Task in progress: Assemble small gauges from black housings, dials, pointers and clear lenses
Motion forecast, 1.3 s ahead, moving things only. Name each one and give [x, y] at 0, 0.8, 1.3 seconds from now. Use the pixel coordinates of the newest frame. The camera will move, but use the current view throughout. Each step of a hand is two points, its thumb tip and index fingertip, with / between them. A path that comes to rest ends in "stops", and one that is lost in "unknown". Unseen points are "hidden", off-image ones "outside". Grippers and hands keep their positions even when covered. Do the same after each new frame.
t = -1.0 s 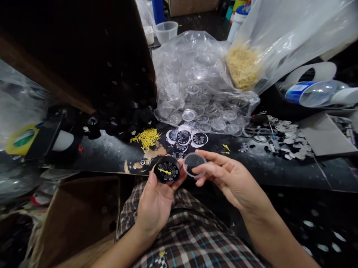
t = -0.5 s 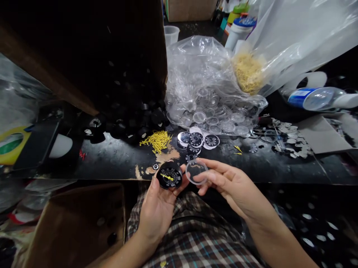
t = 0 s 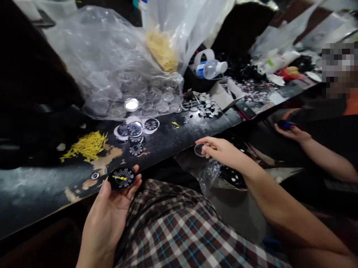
black gauge with yellow pointer: [121, 178] [143, 173] [136, 179]
left hand: [108, 176]/[122, 167] [134, 170]/[143, 165] [124, 176]/[135, 171]
right hand: [203, 150]/[195, 146] [189, 164]/[189, 168] [157, 112]/[159, 105]

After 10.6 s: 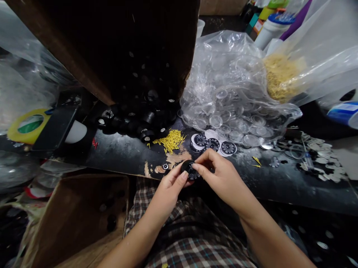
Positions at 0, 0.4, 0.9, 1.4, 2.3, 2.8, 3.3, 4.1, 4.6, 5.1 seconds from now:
black round gauge housing: [189, 170] [186, 175] [153, 163] [165, 159] [179, 162] [177, 168] [180, 163] [185, 165] [190, 167] [190, 170]
black printed dial: [192, 171] [188, 176] [155, 163] [167, 160] [181, 163] hidden hidden [185, 165] [188, 166] [187, 169]
yellow pointer: hidden hidden hidden [175, 153] [182, 166] hidden hidden [185, 164] [189, 166] [189, 169]
clear round lens: hidden hidden hidden hidden hidden hidden hidden [221, 121] [229, 126] [267, 110]
left hand: [188, 172]/[191, 161] [190, 176]/[191, 166] [154, 163]/[156, 157] [163, 159]/[165, 153] [181, 166]/[183, 158] [180, 174]/[182, 162] [180, 167]/[180, 159] [182, 163]/[183, 157] [184, 165]/[186, 159] [186, 168]/[184, 161]
right hand: [195, 164]/[197, 166] [194, 172]/[193, 168] [175, 147]/[175, 149] [179, 157]/[180, 159] [188, 166]/[187, 171] [185, 171]/[189, 181] [187, 165]/[185, 170] [218, 122]/[216, 117] [244, 118]/[230, 111] [298, 107]/[268, 91]

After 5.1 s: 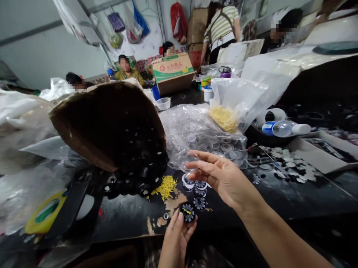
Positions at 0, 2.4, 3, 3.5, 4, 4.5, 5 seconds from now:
black round gauge housing: hidden hidden [145, 193] [174, 216] [179, 218] [176, 215] [171, 210]
black printed dial: [200, 183] [200, 183] [200, 183] [200, 183] [201, 181] [201, 184] [191, 201]
left hand: [182, 211]/[183, 205] outside/[144, 262] [148, 194]/[146, 186] [175, 222]/[173, 208] [178, 219]/[175, 212] [165, 212]/[175, 205] [163, 211]/[173, 203]
right hand: [198, 162]/[191, 153] [186, 225]/[189, 237] [186, 229]/[189, 239] [175, 219]/[175, 215] [204, 184]/[203, 176] [203, 185]/[202, 183] [193, 199]/[194, 198]

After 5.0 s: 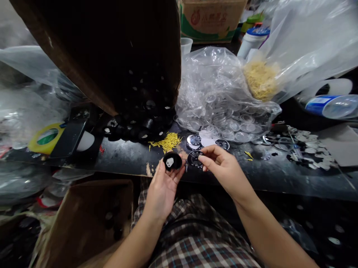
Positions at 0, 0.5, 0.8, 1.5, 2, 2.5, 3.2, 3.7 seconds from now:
black round gauge housing: [172, 162] [182, 165] [187, 169] [181, 171] [179, 176] [157, 165] [159, 159] [175, 162]
black printed dial: [196, 158] [199, 162] [191, 170] [183, 171] [169, 168] [157, 165] [160, 158] [176, 163]
left hand: [164, 160]/[175, 156] [178, 165]/[183, 159] [188, 174]/[188, 161] [184, 175]/[185, 164] [183, 181]/[184, 167] [158, 166]/[160, 161] [161, 158]/[163, 152] [178, 167]/[178, 159]
right hand: [199, 156]/[200, 156] [205, 159]/[201, 151] [195, 165]/[193, 165] [192, 172]/[188, 170] [186, 177]/[187, 180] [174, 151]/[175, 151] [179, 161]/[180, 165] [181, 166]/[182, 171]

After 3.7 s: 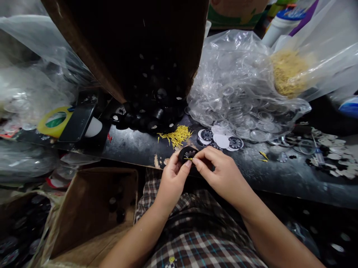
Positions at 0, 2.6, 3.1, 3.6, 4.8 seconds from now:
black round gauge housing: [188, 156] hidden hidden [109, 207] hidden
right hand: [195, 159]/[195, 165] [222, 141]/[212, 138] unknown

